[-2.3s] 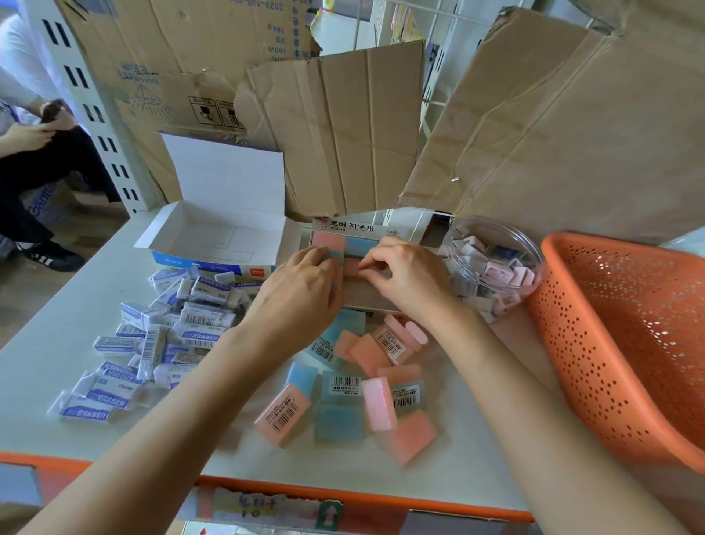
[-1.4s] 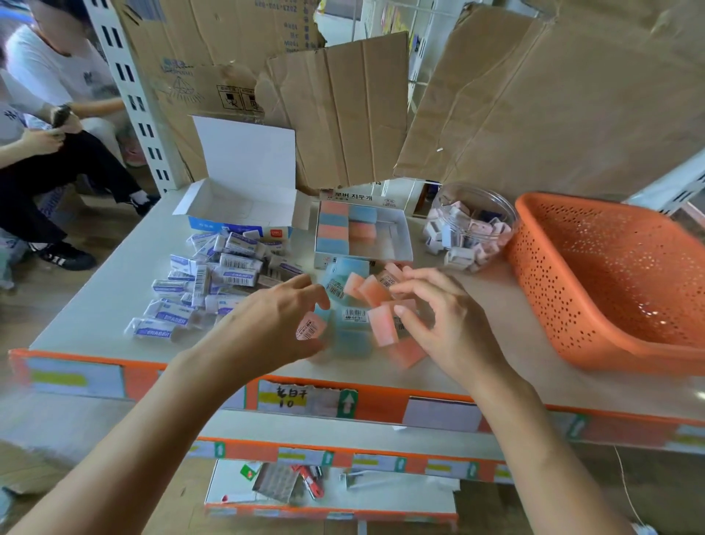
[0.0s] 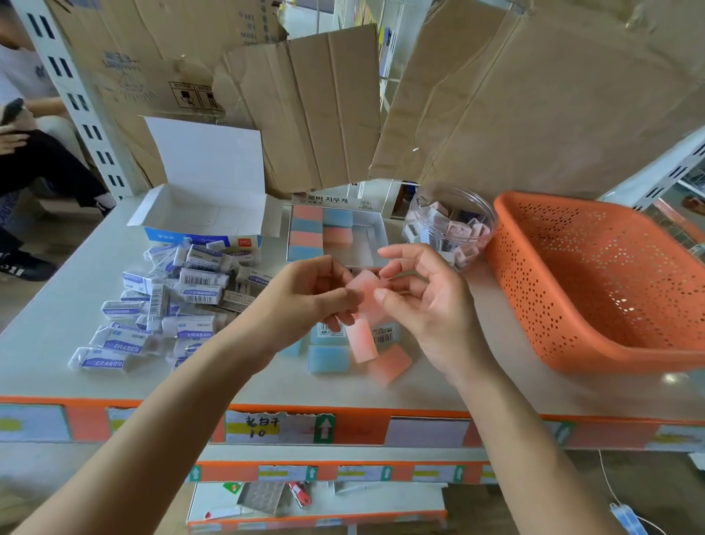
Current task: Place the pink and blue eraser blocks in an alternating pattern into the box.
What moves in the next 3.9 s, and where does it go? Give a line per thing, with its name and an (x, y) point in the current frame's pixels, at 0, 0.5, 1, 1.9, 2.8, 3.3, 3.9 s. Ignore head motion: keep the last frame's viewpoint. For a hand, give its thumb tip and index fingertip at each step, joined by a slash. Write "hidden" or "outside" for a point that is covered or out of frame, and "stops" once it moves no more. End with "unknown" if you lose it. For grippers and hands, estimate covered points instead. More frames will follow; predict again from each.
pink eraser block: (367, 292) (359, 231) (339, 231) stops
blue eraser block: (383, 334) (383, 334) (383, 334) (383, 334) (378, 306) (374, 288) (357, 270)
left hand: (361, 293)/(357, 295) (331, 239)/(324, 200) (318, 228)/(320, 222) (337, 229)/(348, 211) (400, 329)/(388, 312) (392, 299)/(376, 280) (354, 253)/(367, 248)
right hand: (372, 296)/(376, 256) (364, 232)/(365, 222) (339, 225)/(345, 220) (368, 230)/(360, 223) (414, 309)/(403, 288) (386, 287)/(378, 282) (370, 273)/(381, 259)

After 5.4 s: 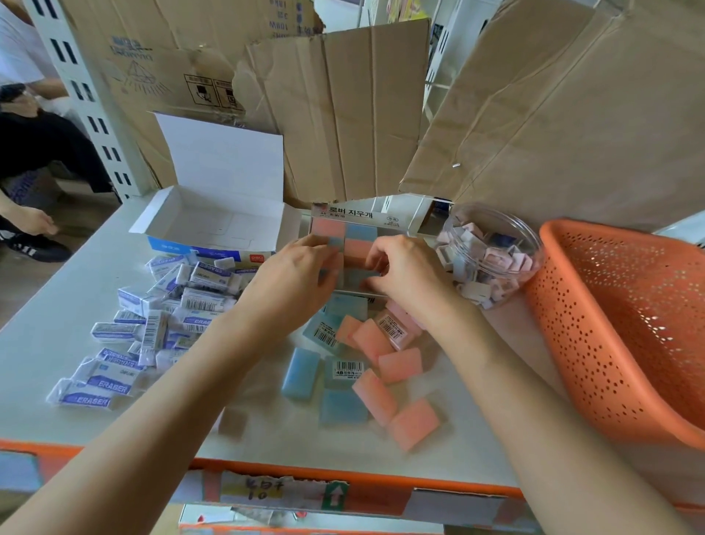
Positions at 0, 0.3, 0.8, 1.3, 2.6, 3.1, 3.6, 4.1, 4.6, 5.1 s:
blue eraser block: (301, 373) (301, 373) (301, 373) (301, 373) (377, 272) (358, 269) (354, 269) (361, 274) stops
blue eraser block: (344, 406) (344, 406) (344, 406) (344, 406) (344, 406) (344, 406) (344, 406) (344, 406) (333, 408) (379, 293)
left hand: (338, 260)/(339, 258) (337, 261)/(340, 253) (336, 263)/(341, 257) (325, 350)/(325, 320) (346, 288)/(343, 239) (336, 266)/(346, 247) (331, 268)/(343, 249) (351, 390)/(350, 360) (345, 422)/(346, 380) (356, 304)/(359, 261)
right hand: (367, 279)/(365, 266) (373, 279)/(370, 274) (368, 268)/(368, 265) (387, 329)/(381, 308) (385, 270)/(389, 264) (363, 262)/(375, 261) (364, 270)/(367, 266) (392, 328)/(383, 292) (395, 351)/(385, 327) (379, 307)/(381, 281)

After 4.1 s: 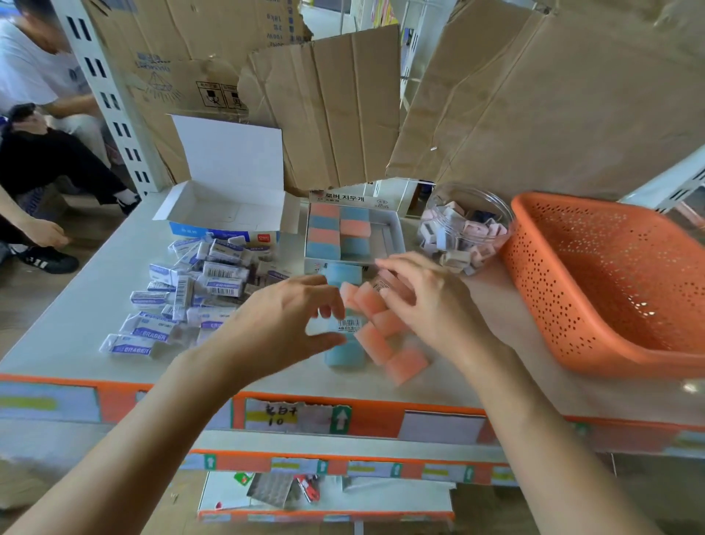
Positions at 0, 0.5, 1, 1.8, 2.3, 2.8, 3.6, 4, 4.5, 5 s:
blue eraser block: (345, 352) (336, 353) (371, 258) (352, 242) stops
pink eraser block: (373, 343) (373, 343) (373, 343) (373, 343) (373, 343) (373, 343) (372, 248) (357, 257) (348, 259) hidden
left hand: (350, 335)/(348, 312) (346, 363)/(346, 331) (351, 265)/(352, 231) (341, 238)/(342, 217) (351, 257)/(364, 240) (374, 353)/(394, 319) (359, 255)/(356, 225) (340, 253)/(349, 247) (339, 255)/(348, 245) (362, 312)/(376, 275)
right hand: (383, 287)/(374, 258) (385, 302)/(377, 284) (371, 269)/(372, 249) (357, 244)/(356, 232) (379, 253)/(379, 233) (406, 310)/(395, 281) (377, 245)/(382, 240) (360, 255)/(368, 248) (356, 255)/(370, 250) (387, 269)/(383, 258)

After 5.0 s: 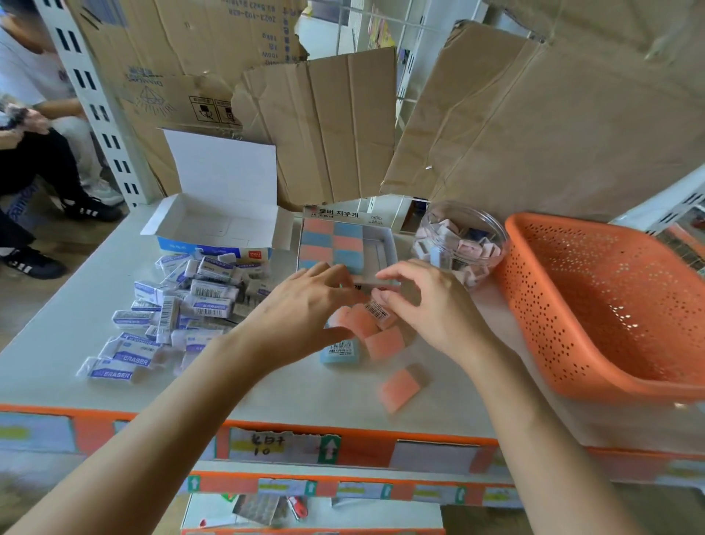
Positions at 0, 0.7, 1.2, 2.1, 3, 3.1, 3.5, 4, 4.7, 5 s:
pink eraser block: (360, 322) (368, 291) (370, 282) (348, 276) (350, 275) (350, 275) hidden hidden hidden hidden
pink eraser block: (339, 318) (339, 318) (339, 318) (339, 318) (339, 318) (339, 318) (362, 288) (370, 287) (352, 269) (348, 272)
left hand: (353, 334)/(369, 296) (371, 320)/(351, 287) (369, 276)/(361, 275) (328, 247)/(335, 228) (359, 325)/(353, 307) (356, 325)/(350, 307) (359, 293)/(353, 291) (365, 275)/(358, 283) (326, 250)/(325, 234) (325, 251)/(325, 233)
right hand: (380, 290)/(376, 278) (380, 291)/(377, 270) (372, 285)/(374, 273) (349, 273)/(361, 266) (383, 280)/(379, 274) (385, 281)/(381, 277) (373, 291)/(367, 280) (372, 279)/(366, 265) (353, 263)/(360, 261) (348, 266)/(358, 264)

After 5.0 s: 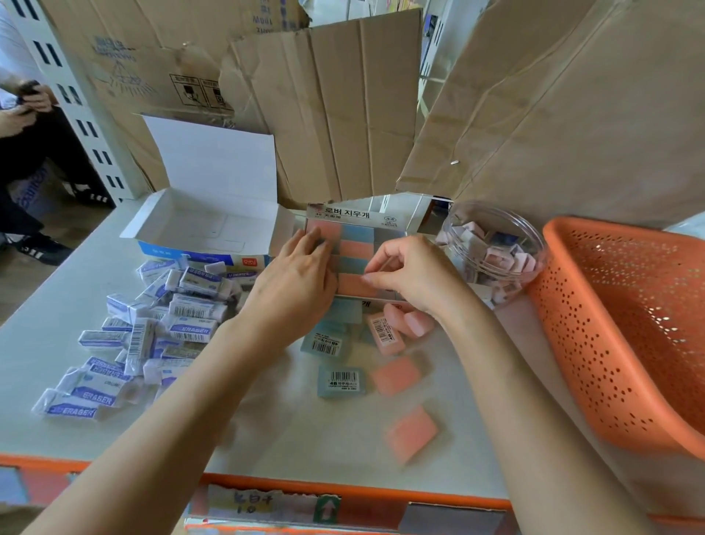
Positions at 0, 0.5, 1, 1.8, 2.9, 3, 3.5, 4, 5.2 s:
pink eraser block: (411, 434) (411, 434) (416, 432) (406, 336) (385, 247) (385, 247) (383, 247) (389, 252) (389, 252)
pink eraser block: (395, 375) (395, 375) (395, 375) (395, 375) (395, 375) (395, 375) (395, 375) (395, 375) (415, 348)
left hand: (330, 259)/(331, 236) (335, 269)/(346, 248) (420, 436)/(424, 400) (396, 330)/(388, 324) (362, 247)/(359, 217) (362, 247)/(358, 215) (361, 249)/(357, 218) (378, 266)/(391, 249) (408, 342)/(389, 318)
right hand: (357, 277)/(368, 275) (379, 265)/(384, 259) (437, 342)/(425, 325) (396, 370)/(402, 311) (411, 229)/(389, 222) (412, 227)/(392, 223) (406, 231)/(390, 227) (412, 262)/(391, 250) (415, 346)/(412, 319)

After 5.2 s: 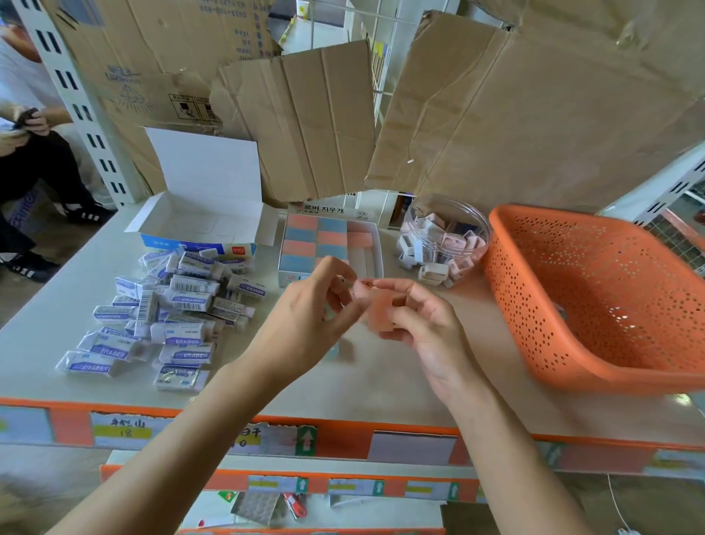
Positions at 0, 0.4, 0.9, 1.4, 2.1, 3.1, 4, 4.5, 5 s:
pink eraser block: (377, 307) (372, 283) (371, 227) (359, 234) stops
pink eraser block: (357, 306) (357, 306) (357, 306) (357, 306) (357, 306) (358, 297) (371, 276) (368, 279) (372, 226)
left hand: (371, 302)/(356, 285) (356, 279)/(355, 279) (339, 239)/(336, 212) (341, 236)/(335, 216) (338, 239)/(339, 223) (369, 306)/(355, 287) (365, 292)/(361, 291) (360, 272)/(356, 275) (331, 241)/(334, 215)
right hand: (378, 308)/(374, 284) (366, 301)/(372, 268) (376, 226)/(375, 210) (374, 222)/(364, 217) (376, 221)/(362, 218) (393, 302)/(371, 288) (371, 287)/(377, 277) (360, 291)/(366, 267) (369, 220)/(371, 206)

